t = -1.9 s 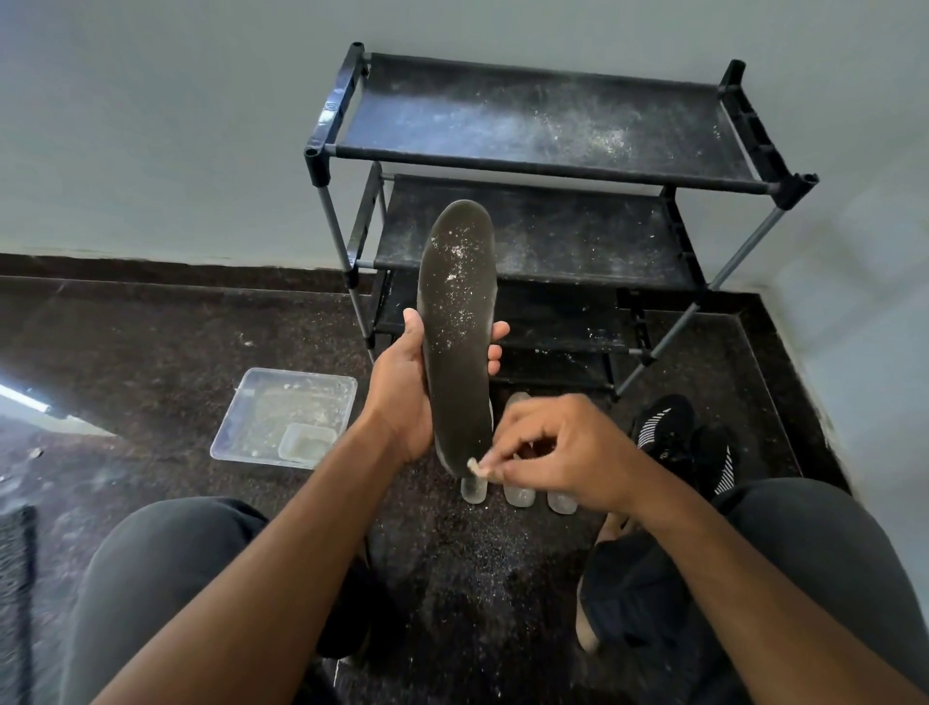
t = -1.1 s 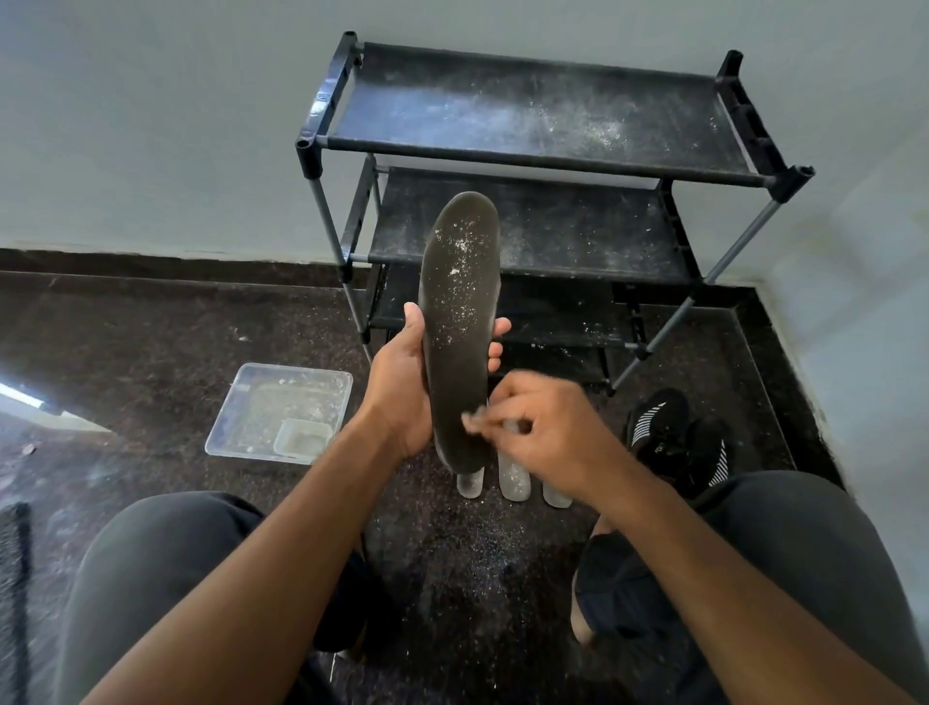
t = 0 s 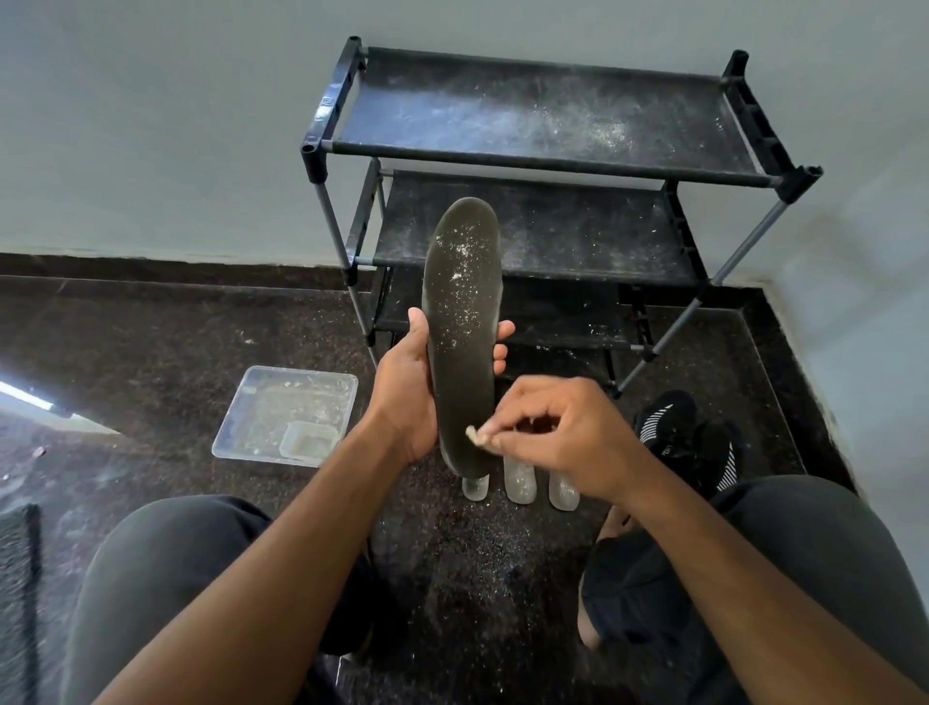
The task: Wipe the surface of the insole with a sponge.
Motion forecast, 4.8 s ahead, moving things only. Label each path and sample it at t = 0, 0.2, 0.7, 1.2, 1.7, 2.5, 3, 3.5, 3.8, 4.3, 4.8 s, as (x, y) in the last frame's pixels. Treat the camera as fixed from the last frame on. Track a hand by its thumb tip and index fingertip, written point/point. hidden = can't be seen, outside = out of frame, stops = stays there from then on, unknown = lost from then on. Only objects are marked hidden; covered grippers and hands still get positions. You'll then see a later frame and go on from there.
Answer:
dark grey insole: (463, 334) (465, 334) (489, 349) (477, 340) (490, 351) (488, 351) (468, 345) (484, 353) (477, 367) (468, 368) (470, 363)
small beige sponge piece: (475, 435) (477, 447) (453, 439) (480, 453) (478, 377) (463, 456) (457, 426) (512, 357) (482, 410) (510, 444) (480, 429)
left hand: (419, 310)/(497, 329) (419, 312)/(495, 329) (444, 321)/(515, 344) (431, 315)/(511, 334) (449, 326)/(510, 340) (449, 324)/(509, 341) (426, 315)/(505, 335) (444, 320)/(506, 332) (443, 334)/(501, 339) (424, 317)/(494, 345) (424, 314)/(495, 337)
right hand: (488, 434)/(485, 429) (481, 454)/(477, 447) (463, 437)/(454, 436) (494, 448)/(489, 443) (490, 385)/(483, 369) (471, 446)/(470, 448) (469, 424)/(468, 424) (516, 371)/(515, 357) (492, 413)/(490, 409) (508, 440)/(512, 451) (491, 434)/(474, 430)

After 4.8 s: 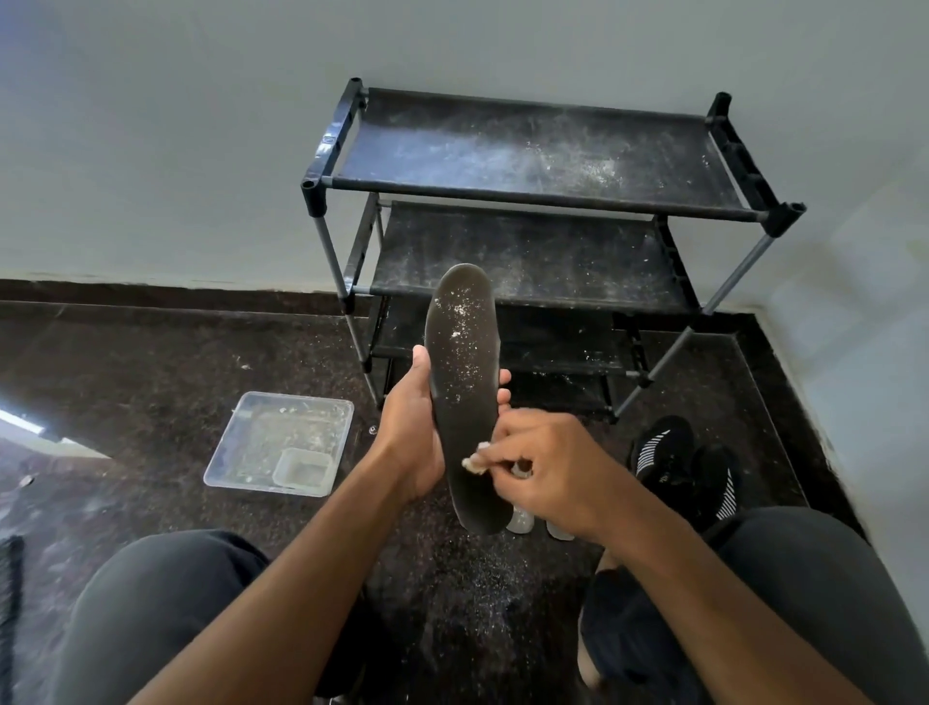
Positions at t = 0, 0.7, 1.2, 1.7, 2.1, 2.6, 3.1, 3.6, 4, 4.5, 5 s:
dark grey insole: (464, 394) (456, 389) (477, 399) (495, 430) (497, 425) (492, 433) (485, 423) stops
small beige sponge piece: (475, 462) (483, 435) (489, 417) (502, 407) (468, 426) (490, 408) (504, 429) (500, 402) (506, 399) (515, 410) (507, 400)
left hand: (419, 345)/(490, 368) (410, 344)/(483, 363) (433, 352)/(502, 380) (467, 370)/(530, 395) (469, 367)/(530, 391) (470, 373)/(526, 395) (453, 363)/(512, 386) (462, 365)/(524, 388) stops
right hand: (485, 467)/(468, 463) (511, 459)/(503, 462) (498, 426)/(492, 407) (499, 413)/(499, 409) (481, 428)/(475, 412) (505, 410)/(494, 400) (504, 428)/(500, 432) (511, 407)/(503, 399) (520, 400)/(513, 393) (517, 416)/(512, 411) (521, 402)/(515, 397)

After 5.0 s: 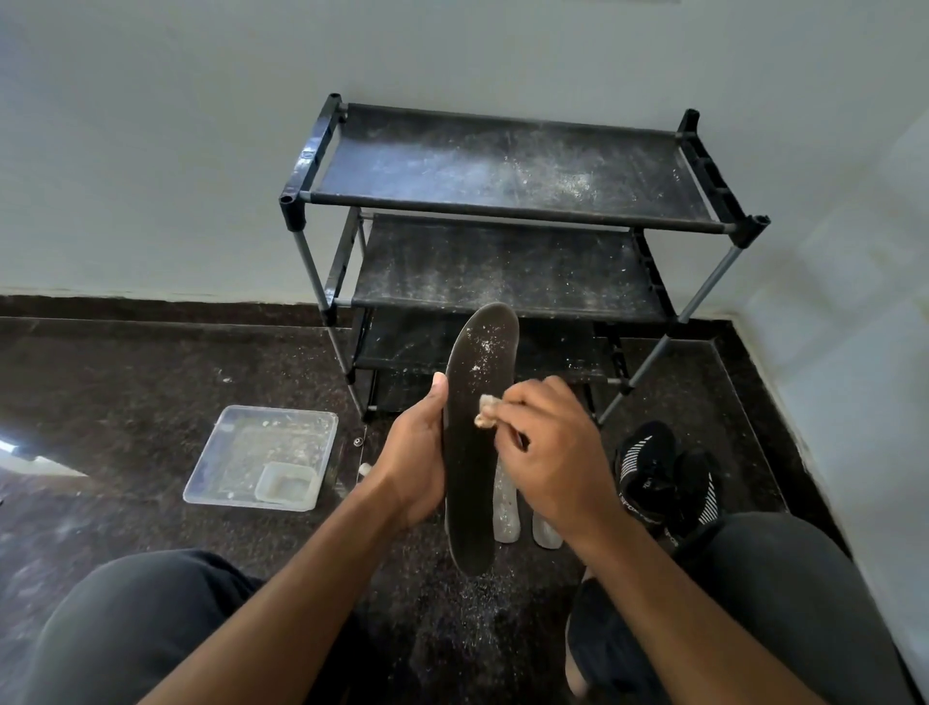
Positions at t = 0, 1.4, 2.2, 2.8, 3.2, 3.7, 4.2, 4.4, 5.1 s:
dark grey insole: (470, 436) (471, 439) (480, 441) (471, 440) (476, 439) (476, 453) (488, 449) (473, 447) (473, 459)
small beige sponge piece: (486, 411) (484, 425) (517, 406) (473, 419) (485, 396) (470, 412) (529, 379) (477, 411) (494, 394)
left hand: (441, 375)/(500, 396) (440, 381)/(498, 401) (443, 379)/(503, 399) (446, 377)/(504, 398) (450, 381)/(507, 401) (463, 391)/(515, 407) (454, 389)/(516, 411) (453, 385)/(509, 407) (442, 379)/(509, 401)
right hand: (499, 413)/(493, 408) (486, 424)/(482, 418) (521, 397)/(525, 404) (474, 422)/(477, 413) (486, 407)/(485, 394) (475, 413)/(473, 407) (528, 385)/(529, 382) (483, 410)/(483, 415) (497, 401)/(499, 396)

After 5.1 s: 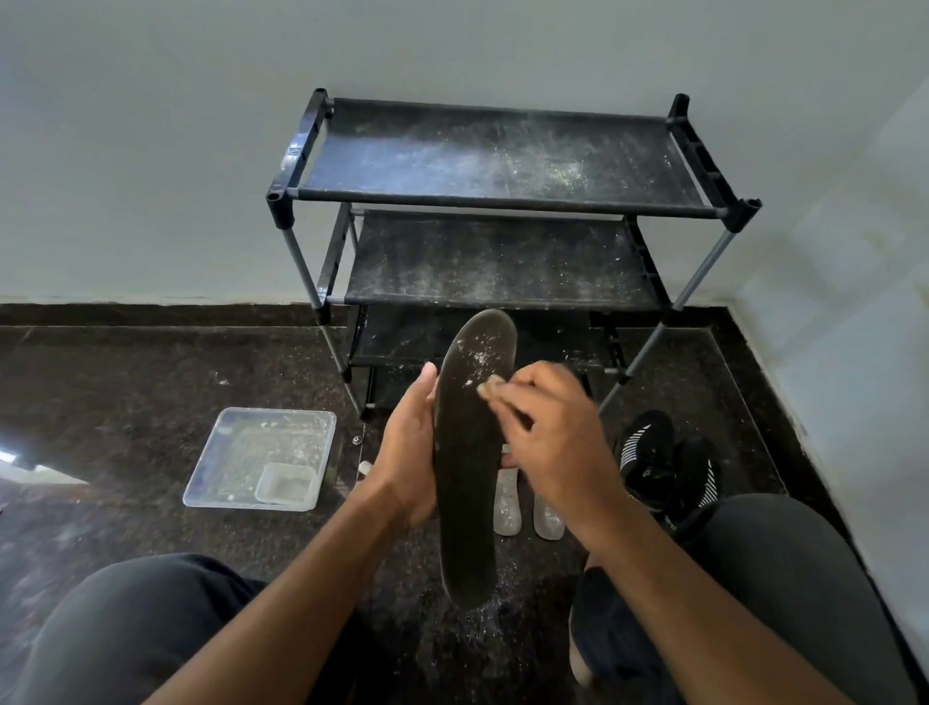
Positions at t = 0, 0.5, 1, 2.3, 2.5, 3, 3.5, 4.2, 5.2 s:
dark grey insole: (469, 452) (463, 462) (471, 468) stops
small beige sponge piece: (488, 387) (454, 414) (466, 393) (483, 368) (536, 345) (482, 367) (526, 349) (465, 384) (528, 353)
left hand: (435, 373)/(504, 393) (440, 367)/(501, 402) (453, 378)/(509, 399) (465, 381)/(518, 393) (458, 380)/(518, 398) (470, 384)/(521, 395) (465, 382)/(521, 395) (462, 380)/(518, 401) (450, 375)/(515, 402)
right hand: (492, 393)/(494, 388) (461, 413)/(458, 410) (474, 392)/(477, 395) (494, 370)/(496, 366) (543, 346)/(550, 347) (488, 371)/(490, 367) (535, 353)/(539, 352) (480, 385)/(478, 382) (536, 354)/(539, 352)

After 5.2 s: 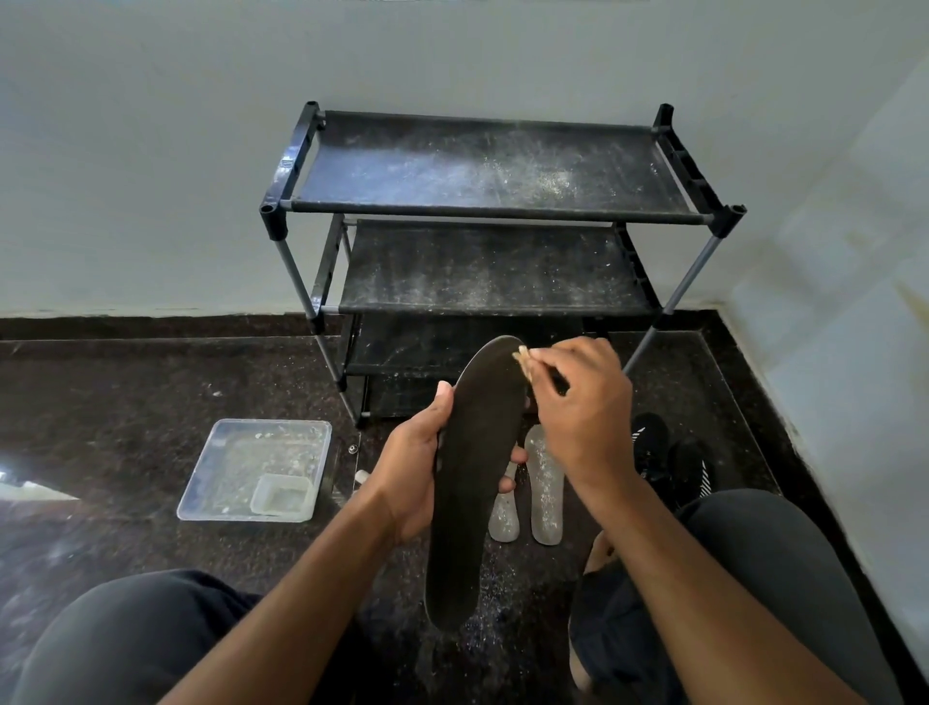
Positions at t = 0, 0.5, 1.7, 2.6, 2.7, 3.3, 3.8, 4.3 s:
dark grey insole: (470, 477) (476, 482) (461, 471) (463, 479) (472, 480) (477, 477) (467, 461) (461, 455)
small beige sponge piece: (523, 359) (522, 356) (463, 396) (440, 431) (457, 414) (489, 386) (503, 375) (492, 376)
left hand: (446, 382)/(510, 408) (461, 389)/(523, 417) (437, 380)/(499, 404) (446, 385)/(500, 405) (453, 388)/(508, 408) (454, 386)/(513, 406) (434, 378)/(502, 407) (426, 373)/(493, 399)
right hand: (530, 360)/(533, 358) (531, 359)/(536, 351) (470, 399)/(476, 400) (451, 419)/(450, 422) (462, 407)/(463, 406) (503, 384)/(503, 378) (515, 374)/(515, 374) (512, 385)/(499, 373)

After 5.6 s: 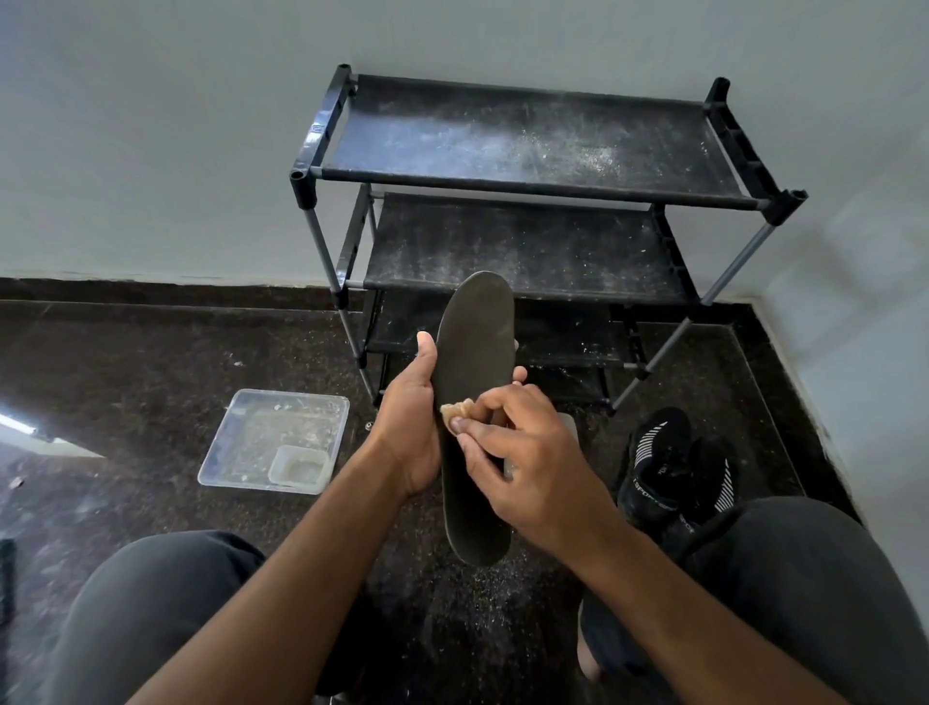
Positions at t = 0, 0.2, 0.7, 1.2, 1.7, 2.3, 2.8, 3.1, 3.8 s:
dark grey insole: (473, 406) (477, 407) (502, 384) (494, 367) (466, 354) (477, 361) (473, 350) (451, 341) (457, 338)
small beige sponge piece: (454, 414) (460, 414) (491, 381) (458, 409) (434, 450) (464, 431) (481, 397) (457, 460) (440, 442)
left hand: (429, 335)/(502, 363) (436, 337)/(509, 372) (468, 358)/(524, 376) (458, 348)/(516, 377) (428, 333)/(494, 356) (437, 338)/(506, 375) (434, 335)/(501, 366) (410, 329)/(476, 349) (414, 326)/(484, 345)
right hand: (459, 430)/(452, 416) (465, 423)/(465, 391) (508, 385)/(506, 373) (479, 408)/(478, 407) (451, 450)/(445, 441) (466, 440)/(464, 442) (488, 403)/(486, 398) (466, 461)/(459, 450) (447, 452)/(437, 441)

